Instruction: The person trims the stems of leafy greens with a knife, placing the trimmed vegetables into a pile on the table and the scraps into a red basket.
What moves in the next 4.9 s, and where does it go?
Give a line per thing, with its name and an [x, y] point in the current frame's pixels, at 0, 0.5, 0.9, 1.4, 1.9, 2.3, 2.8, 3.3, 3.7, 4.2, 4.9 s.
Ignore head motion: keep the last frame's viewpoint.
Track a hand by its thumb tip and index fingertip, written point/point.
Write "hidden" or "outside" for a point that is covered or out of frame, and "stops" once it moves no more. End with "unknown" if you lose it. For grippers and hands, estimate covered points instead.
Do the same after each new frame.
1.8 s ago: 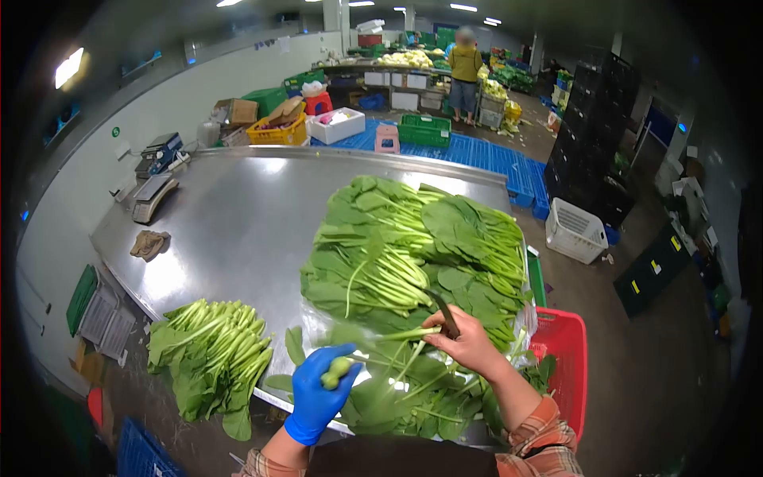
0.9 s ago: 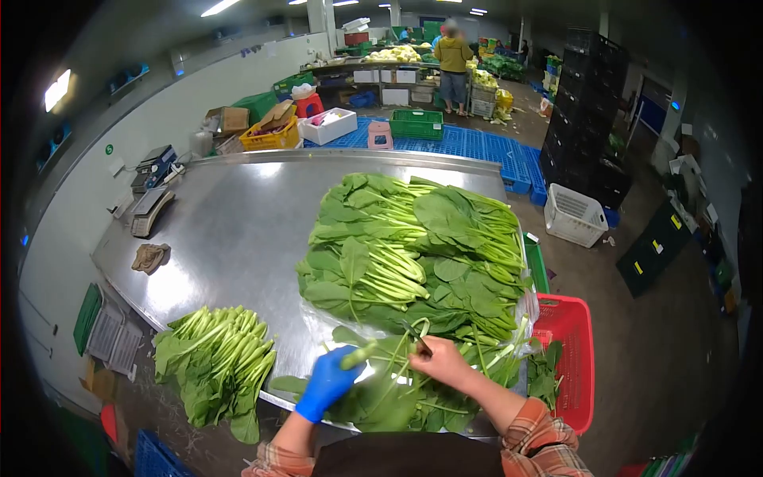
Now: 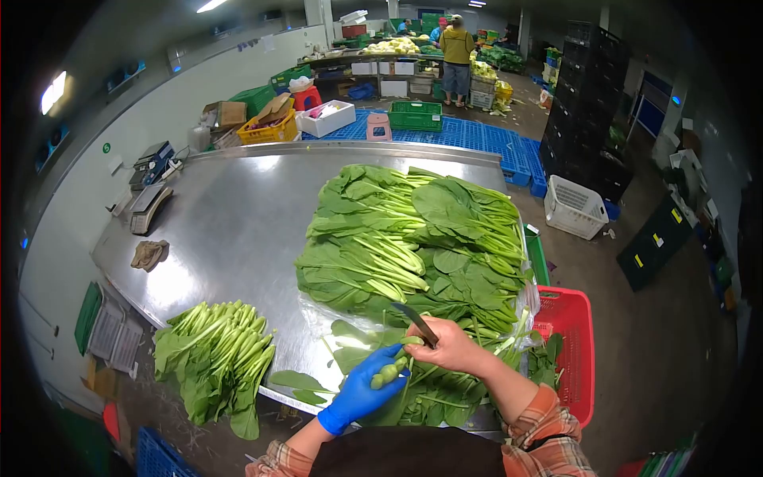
dark-bladed knife: [418, 324] [408, 333] [418, 329] [435, 321] [420, 325] [469, 312] hidden hidden hidden [538, 350] [450, 285]
bunch of leafy greens: [391, 376] [381, 367] [365, 367] [381, 375] [380, 374] [357, 360] [190, 321] [221, 354] hidden hidden hidden
heap of loose leaf scraps: [439, 394] [439, 394] [439, 394] [439, 394] [439, 394] [439, 394] [358, 389] [395, 378] [482, 384] [517, 375] [535, 352]
left hand: [400, 378]/[396, 360] [393, 373]/[392, 357] [373, 376]/[367, 339] [390, 374]/[387, 354] [390, 378]/[396, 362] [383, 359]/[380, 331] [216, 305]/[204, 289] [283, 346]/[259, 335] [388, 391]/[379, 374] [284, 332]/[285, 330] [413, 377]/[419, 372]
right hand: [407, 350]/[411, 339] [415, 342]/[406, 325] [418, 292]/[428, 282] [413, 346]/[414, 332] [424, 336]/[414, 322] [426, 340]/[432, 325] [364, 357]/[355, 334] [375, 389]/[371, 363] [495, 396]/[486, 382] [529, 360]/[528, 352] [438, 289]/[444, 279]

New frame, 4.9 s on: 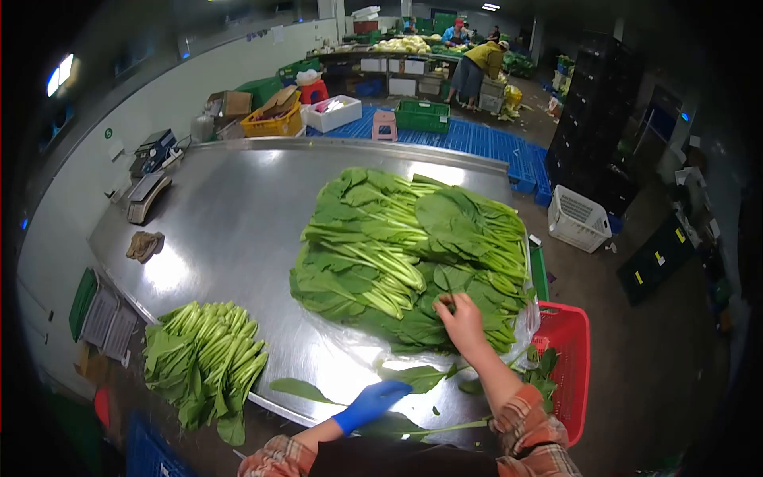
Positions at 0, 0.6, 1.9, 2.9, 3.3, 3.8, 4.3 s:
dark-bladed knife: [449, 305] [434, 345] [414, 280] [419, 365] [401, 364] [422, 355] [448, 341]
bunch of leafy greens: hidden [349, 325] [332, 371] [391, 390] [366, 398] [325, 393] [402, 389]
left hand: [406, 397]/[412, 391] [397, 357]/[402, 340] [355, 362]/[348, 343] [404, 383]/[400, 369] [370, 394]/[371, 384] [333, 392]/[342, 369] [421, 395]/[415, 376]
right hand: [437, 309]/[443, 299] [419, 358]/[422, 348] [386, 300]/[400, 290] [419, 374]/[412, 361] [406, 374]/[402, 363] [402, 333]/[407, 318] [431, 363]/[440, 355]

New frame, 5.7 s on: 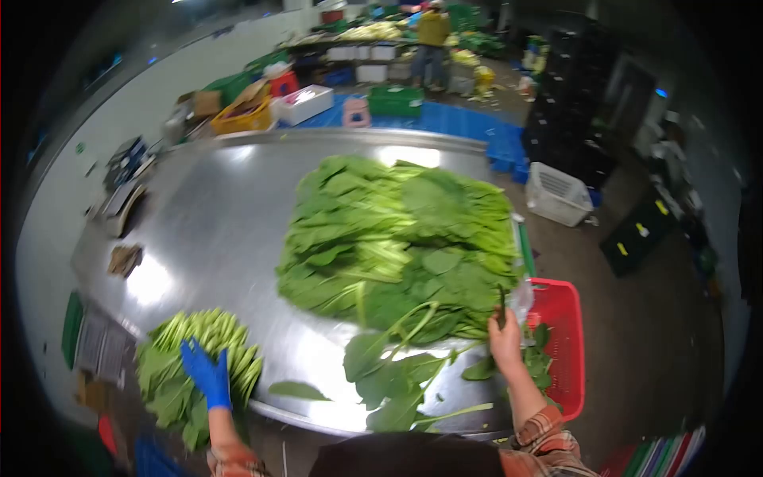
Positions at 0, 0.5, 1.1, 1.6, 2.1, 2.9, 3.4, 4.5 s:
dark-bladed knife: [501, 310] [506, 331] [514, 368] [492, 358] [530, 325] [545, 352] [554, 341] hidden
bunch of leafy greens: hidden [484, 241] [497, 383] [480, 384] [448, 376] [510, 374] [514, 368] [475, 392]
left hand: [228, 356]/[199, 341] [402, 392]/[390, 388] [503, 387]/[506, 372] [488, 380]/[482, 373] [463, 372]/[463, 362] [523, 372]/[514, 358] [528, 373]/[517, 362] [486, 387]/[485, 376]
right hand: [492, 319]/[496, 309] [514, 259]/[519, 246] [514, 370]/[517, 361] [496, 371]/[490, 352] [520, 337]/[524, 334] [537, 360]/[533, 343] [538, 360]/[533, 344] [529, 352]/[529, 345]

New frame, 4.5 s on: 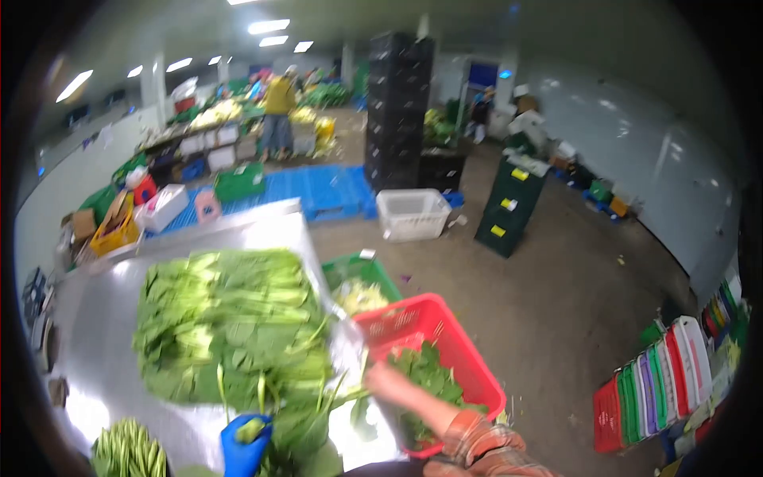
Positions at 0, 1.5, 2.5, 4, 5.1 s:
dark-bladed knife: hidden [346, 364] hidden hidden [269, 391]
bunch of leafy greens: [258, 438] [243, 419] hidden hidden hidden
bunch of leafy greens: hidden hidden [261, 305] [255, 440] [273, 425]
left hand: [268, 432]/[262, 422] [254, 428]/[243, 402] [341, 461]/[350, 452] [268, 439]/[261, 422] [288, 426]/[275, 409]
right hand: [368, 384]/[367, 378] [345, 368]/[345, 365] [286, 316]/[290, 301] [299, 327]/[300, 310] [285, 396]/[266, 384]

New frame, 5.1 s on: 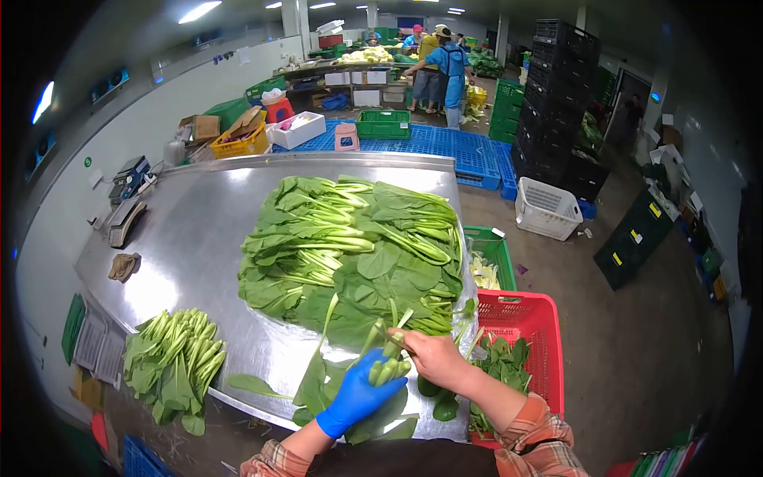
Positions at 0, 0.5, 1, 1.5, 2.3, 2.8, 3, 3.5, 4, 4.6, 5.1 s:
dark-bladed knife: [395, 340] [406, 335] [420, 328] [438, 319] [436, 319] [401, 321] [408, 326] [437, 326] [461, 326] [425, 346] [450, 346]
bunch of leafy greens: [384, 376] [345, 353] [344, 362] [378, 389] [375, 365] [335, 384] [311, 377] [197, 382] hidden hidden hidden
bunch of leafy greens: hidden hidden hidden hidden hidden hidden hidden hidden [427, 352] [390, 382] [392, 392]
left hand: [402, 383]/[394, 361] [364, 356]/[364, 333] [357, 367]/[356, 348] [392, 394]/[395, 363] [389, 382]/[384, 352] [353, 385]/[348, 360] [326, 372]/[315, 352] [243, 378]/[217, 357] [334, 402]/[327, 385] [397, 372]/[401, 365] [399, 365]/[418, 376]
right hand: [408, 351]/[395, 333] [408, 288]/[409, 279] [435, 250]/[448, 242] [417, 338]/[409, 314] [416, 338]/[415, 321] [383, 343]/[382, 325] [389, 354]/[384, 342] [426, 368]/[419, 360] [444, 342]/[447, 333] [424, 352]/[415, 337] [428, 361]/[416, 348]

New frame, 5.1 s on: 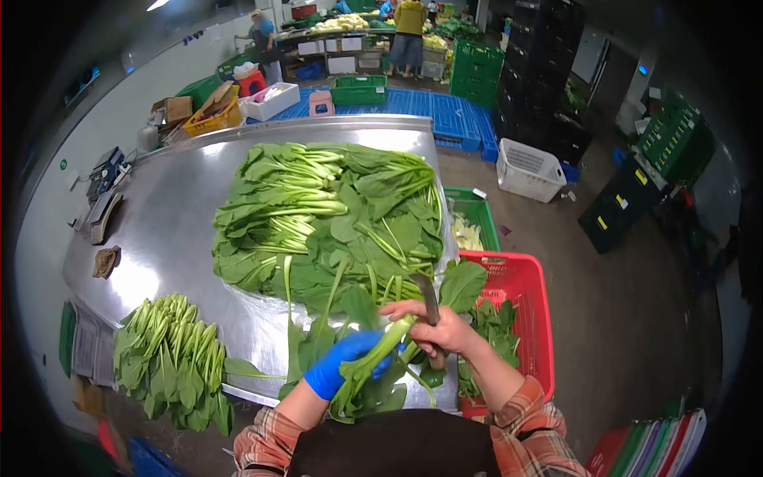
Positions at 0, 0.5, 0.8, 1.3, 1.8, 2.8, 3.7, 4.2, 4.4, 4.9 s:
dark-bladed knife: [430, 310] [432, 309] [433, 309] [434, 309] [393, 308] [447, 188] [382, 263] [387, 306] [397, 294] [400, 244]
bunch of leafy greens: [372, 364] [315, 370] [336, 356] [375, 328] [373, 335] [298, 318] [361, 292] [349, 339] [362, 343] [312, 335]
left hand: [377, 333]/[399, 345] [333, 351]/[334, 336] [329, 341]/[332, 333] [389, 330]/[383, 317] [386, 339]/[379, 324] [316, 315]/[311, 309] [361, 299]/[354, 272] [359, 335]/[359, 317] [375, 344]/[371, 323] [333, 333]/[325, 322]
right hand: [408, 328]/[394, 313] [424, 344]/[420, 333] [423, 346]/[422, 331] [415, 314]/[410, 311] [408, 321]/[392, 296] [437, 195]/[437, 194] [385, 290]/[376, 260] [390, 318]/[380, 299] [386, 316]/[380, 301] [386, 272]/[393, 263]

